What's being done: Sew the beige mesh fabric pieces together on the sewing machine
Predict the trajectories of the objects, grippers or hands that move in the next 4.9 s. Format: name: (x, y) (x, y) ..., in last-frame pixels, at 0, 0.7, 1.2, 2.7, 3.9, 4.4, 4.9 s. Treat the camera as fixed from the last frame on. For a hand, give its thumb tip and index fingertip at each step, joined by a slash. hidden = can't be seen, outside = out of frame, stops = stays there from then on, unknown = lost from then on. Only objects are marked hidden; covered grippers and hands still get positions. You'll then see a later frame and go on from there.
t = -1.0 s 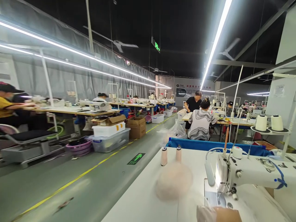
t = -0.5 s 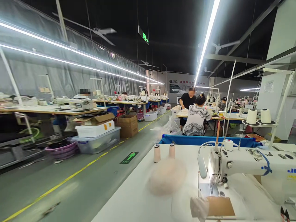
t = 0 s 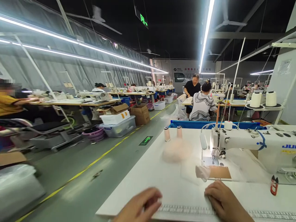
sheer beige mesh fabric piece: (191, 171) (191, 171) (208, 187) (171, 172) hidden (206, 179) (211, 186)
right hand: (210, 196)/(204, 199) (209, 197)/(201, 188) (224, 206)/(220, 208) (174, 178)/(180, 174) (181, 142)/(182, 137) (220, 197)/(221, 189) (215, 205)/(213, 191)

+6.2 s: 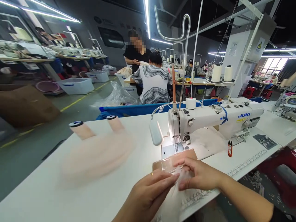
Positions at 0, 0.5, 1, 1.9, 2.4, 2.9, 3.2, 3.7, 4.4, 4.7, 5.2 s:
sheer beige mesh fabric piece: (175, 191) (177, 181) (175, 185) (180, 178) (179, 171) (178, 173) (178, 174) (178, 175) (179, 176) (180, 177) (180, 172)
left hand: (168, 182)/(180, 176) (174, 179)/(171, 167) (169, 166)/(171, 170) (176, 190)/(167, 185) (177, 160)/(169, 170) (176, 160)/(171, 167) (175, 161)/(171, 166) (175, 162)/(171, 168) (176, 161)/(170, 170) (172, 159)/(170, 164) (171, 160)/(175, 167)
right hand: (174, 199)/(172, 169) (171, 178)/(180, 173) (176, 173)/(180, 170) (176, 173)/(182, 169) (175, 163)/(178, 159) (176, 161)/(178, 163) (177, 161)/(178, 164) (178, 163)/(179, 164) (178, 163)/(180, 164) (180, 160)/(181, 162) (182, 156)/(180, 162)

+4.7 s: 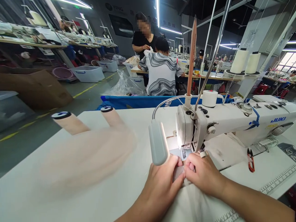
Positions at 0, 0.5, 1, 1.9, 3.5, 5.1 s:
sheer beige mesh fabric piece: (189, 195) (190, 188) (190, 181) (187, 169) (188, 173) (187, 173)
left hand: (180, 169)/(177, 175) (179, 171)/(182, 179) (179, 172)/(187, 166) (177, 170)/(179, 175) (178, 170)/(184, 177) (174, 173)/(184, 178)
right hand: (188, 170)/(190, 173) (192, 165)/(189, 172) (194, 161)/(187, 163) (193, 166)/(192, 172) (196, 169)/(196, 173) (195, 170)/(189, 174)

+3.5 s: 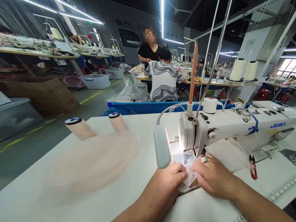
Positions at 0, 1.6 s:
left hand: (180, 175)/(186, 183) (175, 179)/(186, 185)
right hand: (198, 175)/(197, 179) (197, 176)/(191, 180)

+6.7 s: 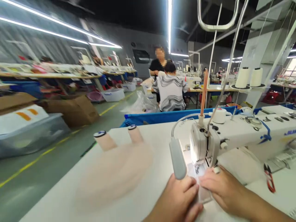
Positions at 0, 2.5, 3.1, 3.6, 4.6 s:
sheer beige mesh fabric piece: (203, 191) (204, 193) (204, 195) (202, 191) (201, 184)
left hand: (197, 206)/(199, 197) (196, 200)/(200, 200) (204, 197)/(201, 198) (195, 200)/(203, 211) (191, 186)/(199, 192)
right hand: (208, 190)/(200, 193) (211, 194)/(205, 195) (206, 188)/(209, 195) (207, 203)/(211, 206) (209, 186)/(202, 188)

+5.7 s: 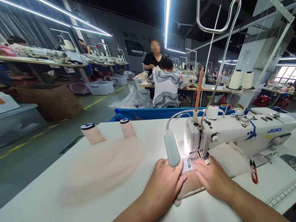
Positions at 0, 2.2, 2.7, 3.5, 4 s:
sheer beige mesh fabric piece: (189, 173) (184, 179) (184, 183) (187, 189) (185, 188)
right hand: (200, 172)/(191, 170) (191, 186)/(196, 184) (191, 186)/(191, 180) (193, 179)/(195, 183) (194, 180)/(197, 185)

